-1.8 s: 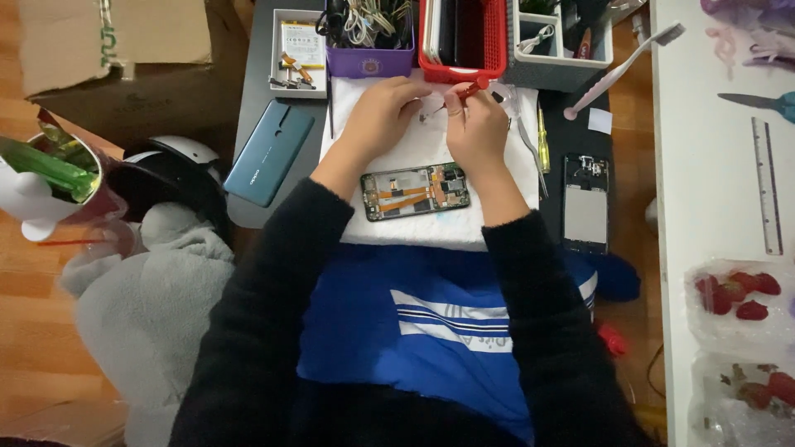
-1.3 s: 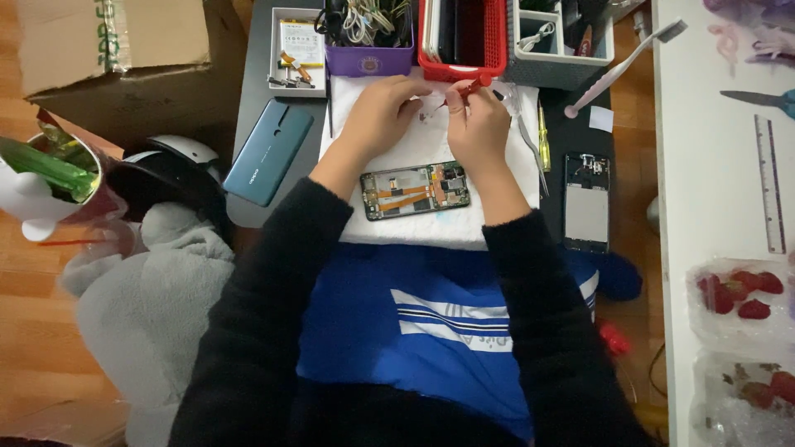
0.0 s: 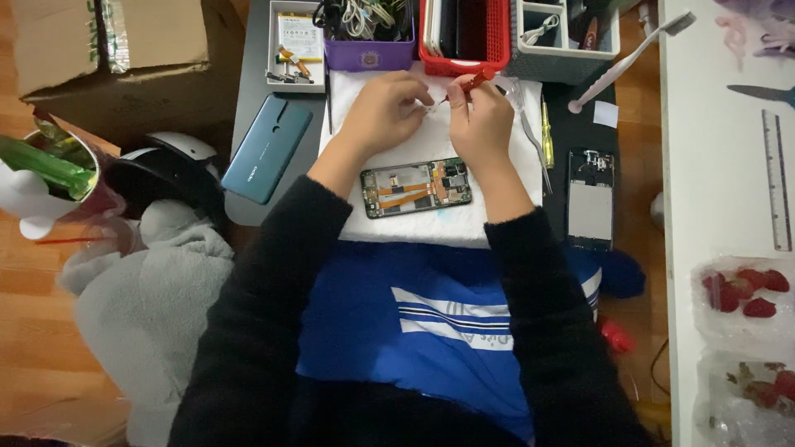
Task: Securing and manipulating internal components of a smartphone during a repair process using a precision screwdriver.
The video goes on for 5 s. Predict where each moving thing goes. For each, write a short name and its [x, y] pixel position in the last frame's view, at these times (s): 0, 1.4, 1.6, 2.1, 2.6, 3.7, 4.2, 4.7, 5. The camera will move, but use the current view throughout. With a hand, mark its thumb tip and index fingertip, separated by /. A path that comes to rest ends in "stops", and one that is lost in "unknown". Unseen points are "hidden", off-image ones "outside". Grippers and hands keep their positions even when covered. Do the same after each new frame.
red precision screwdriver: [466, 87] [503, 89] [514, 123] [506, 167] [498, 166] stops
left hand: [420, 109]/[430, 106] [421, 100]/[429, 92] [420, 102]/[429, 91] [421, 103]/[429, 91] [422, 103]/[429, 92] [422, 104]/[429, 91] [420, 100]/[430, 80] [463, 159]/[460, 86] [458, 162]/[460, 89]
right hand: [454, 85]/[451, 92] [482, 87]/[478, 97] [489, 122]/[491, 135] [476, 146]/[489, 161] [463, 150]/[475, 163] stops

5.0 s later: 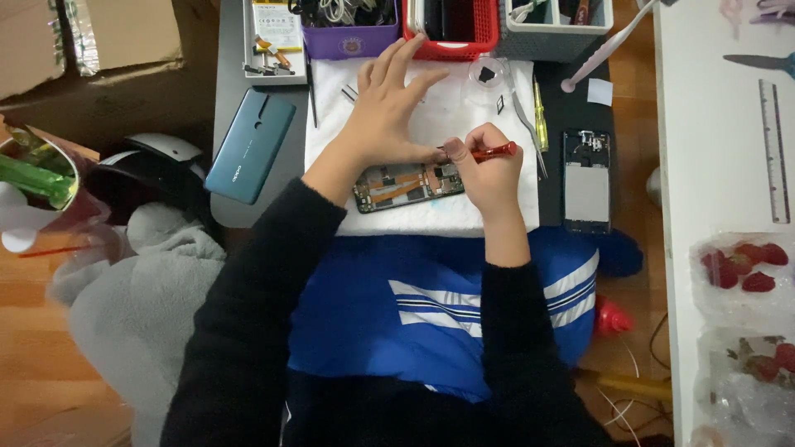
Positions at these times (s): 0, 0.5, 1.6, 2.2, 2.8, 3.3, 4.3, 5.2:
red precision screwdriver: [487, 153] [492, 154] [488, 153] [484, 156] [478, 151] [464, 138] [453, 130] [454, 146]
left hand: [449, 151]/[447, 74] [443, 126]/[430, 51] [424, 85]/[411, 52] [423, 82]/[410, 56] [423, 83]/[411, 59] [422, 82]/[410, 59] [416, 76]/[405, 58] [416, 77]/[405, 61]
right hand: [448, 138]/[463, 153] [454, 136]/[466, 151] [450, 138]/[465, 154] [446, 138]/[460, 154] [439, 135]/[458, 150] [417, 135]/[466, 90] [443, 133]/[455, 89] [456, 136]/[450, 104]

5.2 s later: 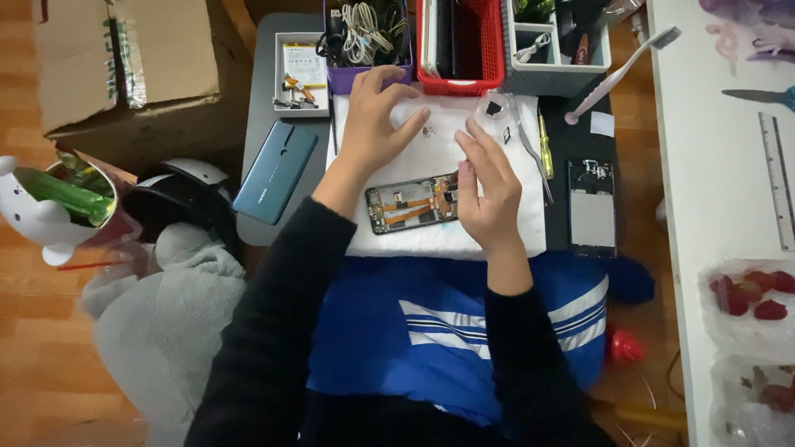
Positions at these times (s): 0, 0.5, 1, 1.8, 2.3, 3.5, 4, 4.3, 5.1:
left hand: [427, 111]/[417, 96] [428, 110]/[418, 96] [428, 111]/[418, 98] [428, 112]/[419, 97] [427, 109]/[416, 95] [431, 119]/[421, 108] [414, 126]/[424, 107] [406, 118]/[423, 100] [408, 115]/[403, 94]
right hand: [463, 164]/[458, 135] [465, 165]/[465, 132] [469, 164]/[470, 133] [459, 166]/[468, 149] [466, 168]/[461, 148] [463, 165]/[473, 141] [454, 168]/[462, 149] [459, 162]/[466, 134] [444, 170]/[473, 141]

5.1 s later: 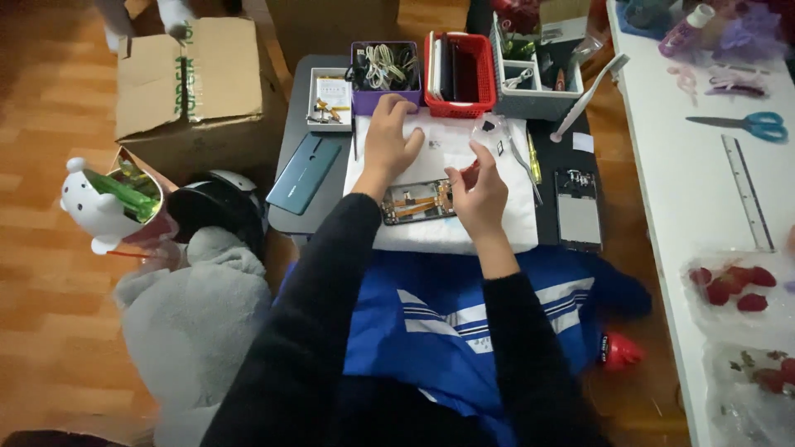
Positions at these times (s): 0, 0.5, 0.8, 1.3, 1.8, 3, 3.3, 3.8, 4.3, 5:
red precision screwdriver: [470, 174] [462, 178] [463, 177] [464, 175] [465, 173] [435, 173] hidden hidden hidden hidden
left hand: [418, 128]/[415, 111] [426, 124]/[417, 113] [427, 124]/[419, 116] [423, 122]/[416, 124] [418, 120]/[412, 127] [415, 117]/[408, 126] [415, 117]/[407, 125] [411, 117]/[403, 129] stops
right hand: [447, 169]/[471, 143] [451, 181]/[461, 155] [449, 179]/[462, 158] [451, 184]/[465, 153] [439, 178]/[469, 141] [455, 174]/[463, 146] [457, 174]/[448, 164] [417, 272]/[425, 291] [420, 305]/[411, 299] [424, 270]/[425, 266]

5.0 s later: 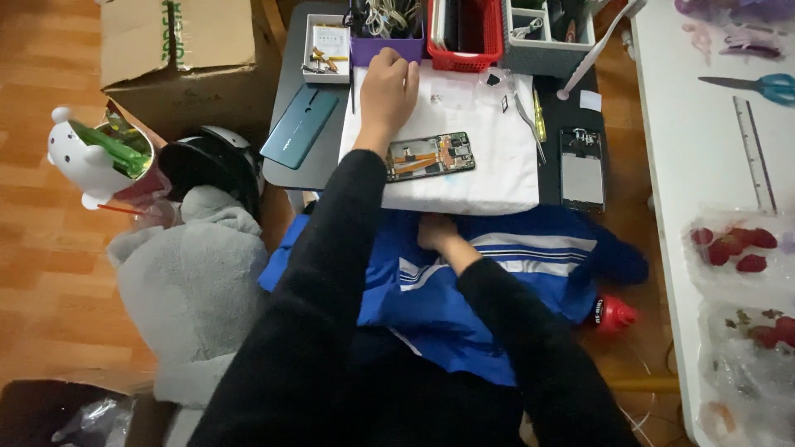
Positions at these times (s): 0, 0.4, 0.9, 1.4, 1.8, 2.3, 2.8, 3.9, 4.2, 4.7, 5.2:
red precision screwdriver: hidden hidden [403, 260] [506, 126] [511, 133] [511, 134] [488, 137] [481, 138] [495, 136] [515, 135] [483, 140]
left hand: [415, 63]/[406, 80] [413, 63]/[405, 76] [412, 60]/[405, 72] [400, 57]/[399, 71] [364, 60]/[384, 93] [406, 156]/[402, 142] [439, 176]/[441, 163] [444, 176]/[441, 158] [443, 179]/[442, 158] [414, 176]/[415, 160] [398, 178]/[398, 159]
right hand: [422, 231]/[424, 228] [419, 228]/[418, 230] [412, 279]/[397, 226] [503, 123]/[519, 106] [514, 130]/[525, 112] [511, 131]/[530, 113] [472, 141]/[512, 110] [466, 143]/[499, 112] [482, 137]/[527, 110] [496, 137]/[503, 121] [472, 129]/[458, 147]

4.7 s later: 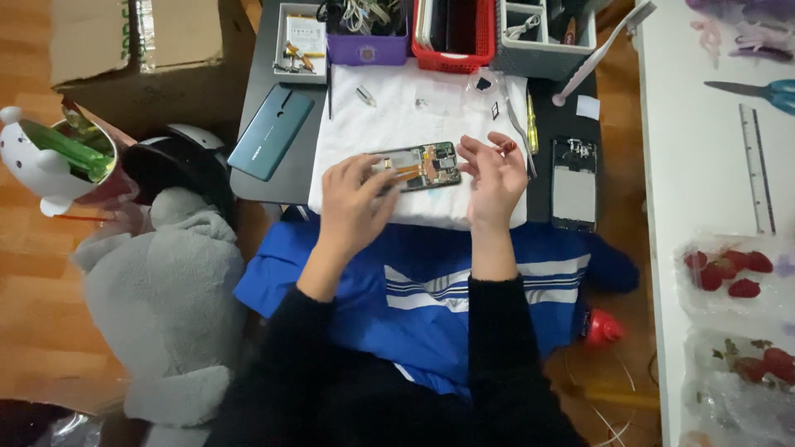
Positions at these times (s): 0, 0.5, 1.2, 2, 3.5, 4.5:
red precision screwdriver: [503, 149] [468, 154] [469, 158] [468, 159] [472, 84] [462, 84]
opened smartphone with orange flex cables: [411, 168] [408, 169] [406, 168] [406, 167] [434, 163] [435, 163]
left hand: [393, 190]/[393, 174] [376, 193]/[375, 174] [366, 193]/[362, 172] [363, 193]/[365, 171] [392, 167]/[394, 158] [377, 169]/[393, 163]
right hand: [483, 150]/[490, 132] [456, 144]/[441, 160] [460, 144]/[446, 161] [462, 144]/[446, 162] [459, 78]/[450, 89] [453, 77]/[448, 92]

